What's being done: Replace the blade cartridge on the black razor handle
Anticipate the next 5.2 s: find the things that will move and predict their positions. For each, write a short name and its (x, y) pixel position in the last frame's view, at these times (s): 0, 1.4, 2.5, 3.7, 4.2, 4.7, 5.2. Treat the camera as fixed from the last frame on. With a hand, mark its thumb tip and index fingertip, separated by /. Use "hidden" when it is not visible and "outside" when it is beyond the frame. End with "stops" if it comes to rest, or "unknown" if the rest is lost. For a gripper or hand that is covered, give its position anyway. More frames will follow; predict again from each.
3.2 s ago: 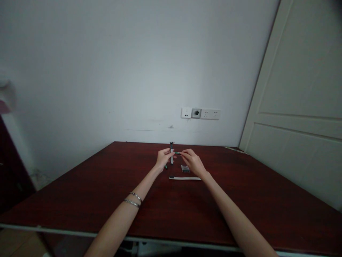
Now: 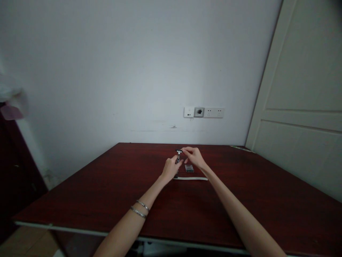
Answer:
black and silver razor handle: (177, 160) (171, 159) (178, 165) (181, 169) stops
green razor blade cartridge: (179, 151) (168, 146) (176, 158) hidden hidden hidden hidden
green razor blade cartridge: hidden hidden (169, 167) (177, 159) (181, 160) (182, 160) (182, 153)
left hand: (183, 161)/(181, 163) (173, 152)/(173, 153) (170, 169)/(172, 162) (178, 164)/(178, 152) (181, 164)/(181, 152) (182, 165)/(182, 152) (180, 157)/(178, 156)
right hand: (182, 150)/(180, 152) (172, 163)/(174, 168) (177, 171)/(180, 170) (183, 159)/(182, 162) (183, 158)/(182, 160) (183, 159)/(183, 161) (184, 152)/(182, 154)

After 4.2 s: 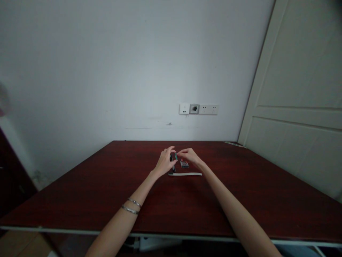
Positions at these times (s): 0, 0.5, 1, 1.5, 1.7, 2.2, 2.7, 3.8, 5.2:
green razor blade cartridge: (176, 156) (177, 157) (176, 150) (175, 151) (174, 151) (174, 154) (183, 158) (184, 164) hidden
left hand: (176, 161)/(176, 148) (177, 161)/(176, 148) (174, 154)/(173, 152) (175, 154)/(174, 154) (173, 154)/(173, 153) (173, 154)/(172, 154) (180, 165)/(180, 157) (184, 168)/(185, 160) (162, 151)/(163, 150)
right hand: (178, 154)/(177, 156) (178, 155)/(178, 157) (178, 148)/(177, 150) (176, 150)/(175, 151) (178, 149)/(177, 148) (177, 154)/(176, 155) (186, 158)/(185, 159) (187, 163)/(186, 163) (172, 166)/(172, 162)

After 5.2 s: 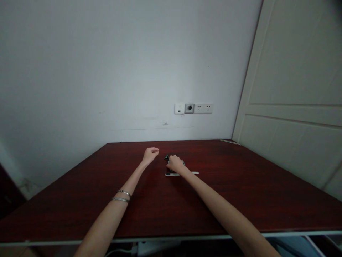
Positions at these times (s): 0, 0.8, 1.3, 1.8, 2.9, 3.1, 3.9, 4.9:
black and silver razor handle: (168, 161) (210, 157) (212, 159) stops
green razor blade cartridge: (167, 157) (205, 152) (206, 153) stops
green razor blade cartridge: hidden (183, 165) (182, 165) (187, 161) (221, 161) (220, 163) stops
clear blade cartridge case: hidden (182, 162) (181, 162) (185, 158) (221, 160) (219, 160) stops
white toothbrush: (181, 174) (181, 174) (181, 174) (181, 174) (181, 174) (181, 174) (183, 174) (187, 164)
left hand: (158, 152)/(159, 151) (182, 167)/(181, 158) (181, 167)/(181, 159) (184, 163)/(185, 151) (183, 159)/(185, 158) (182, 161)/(185, 160) (186, 174)/(186, 171) (185, 166)/(185, 165)
right hand: (169, 167)/(169, 162) (209, 159)/(209, 161) (211, 161)/(212, 162) (207, 158)/(207, 157) (226, 163)/(220, 157) (224, 165)/(218, 158) (207, 156)/(203, 152) (194, 169)/(196, 171)

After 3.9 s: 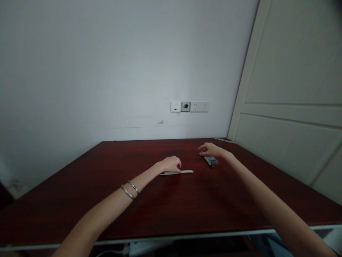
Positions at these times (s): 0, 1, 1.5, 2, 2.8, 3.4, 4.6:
white toothbrush: (177, 172) (181, 163) (202, 154) (222, 160) (220, 160) stops
left hand: (181, 172)/(180, 170) (179, 164)/(180, 163) (175, 153)/(176, 152) (159, 151)/(160, 152) (152, 155)/(154, 156) (159, 161)/(158, 157) (161, 161)/(160, 158)
right hand: (201, 155)/(198, 151) (188, 167)/(190, 170) (208, 161)/(211, 164) (225, 165)/(228, 168) (222, 163)/(225, 166) (179, 154)/(180, 144) (169, 165)/(168, 161)

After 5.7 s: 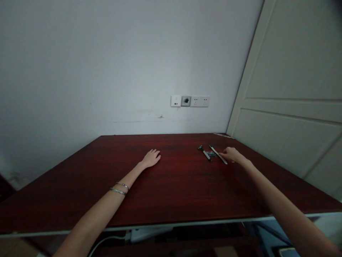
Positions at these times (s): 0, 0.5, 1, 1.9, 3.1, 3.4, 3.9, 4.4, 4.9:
white toothbrush: (219, 155) (218, 154) (219, 150) (174, 144) (167, 162) stops
left hand: (160, 156)/(159, 152) (160, 156)/(160, 152) (160, 154)/(160, 152) (177, 142)/(175, 148) (170, 158)/(165, 162) (171, 159)/(166, 163) (170, 159)/(166, 163) (170, 160)/(166, 164) (170, 149)/(167, 155)
right hand: (219, 154)/(223, 158) (219, 157)/(221, 160) (218, 152)/(219, 155) (176, 150)/(177, 150) (182, 153)/(186, 159) (187, 152)/(189, 157) (206, 154)/(206, 154) (208, 156)/(207, 156) (205, 155)/(205, 155)

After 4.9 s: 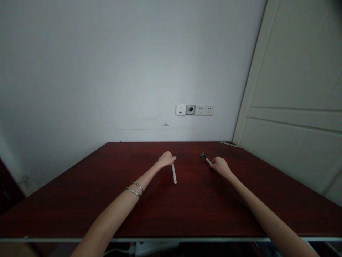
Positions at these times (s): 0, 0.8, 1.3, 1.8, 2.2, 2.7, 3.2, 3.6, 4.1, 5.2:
black and silver razor handle: (208, 161) (180, 151) (163, 165) (167, 168) stops
green razor blade cartridge: (203, 154) (177, 142) (163, 156) (167, 159) stops
green razor blade cartridge: (220, 166) (220, 166) (220, 166) (220, 165) (219, 165) (219, 165) (201, 161) (180, 168) stops
clear blade cartridge case: (218, 164) (218, 164) (218, 164) (218, 163) (218, 163) (218, 163) (201, 159) (179, 165) (179, 168) (179, 168)
left hand: (176, 158)/(173, 164) (181, 151)/(180, 156) (165, 164)/(161, 166) (169, 167)/(165, 166) (167, 168)/(165, 168) (164, 160)/(161, 165) (165, 162)/(162, 167) (167, 166)/(164, 169) (167, 168)/(164, 169) (167, 170)/(164, 171)
right hand: (212, 165)/(212, 165) (182, 158)/(182, 157) (216, 163)/(215, 155) (220, 168)/(216, 157) (220, 168)/(215, 157) (219, 167)/(214, 159) (203, 162)/(201, 153) (182, 169)/(179, 159) stops

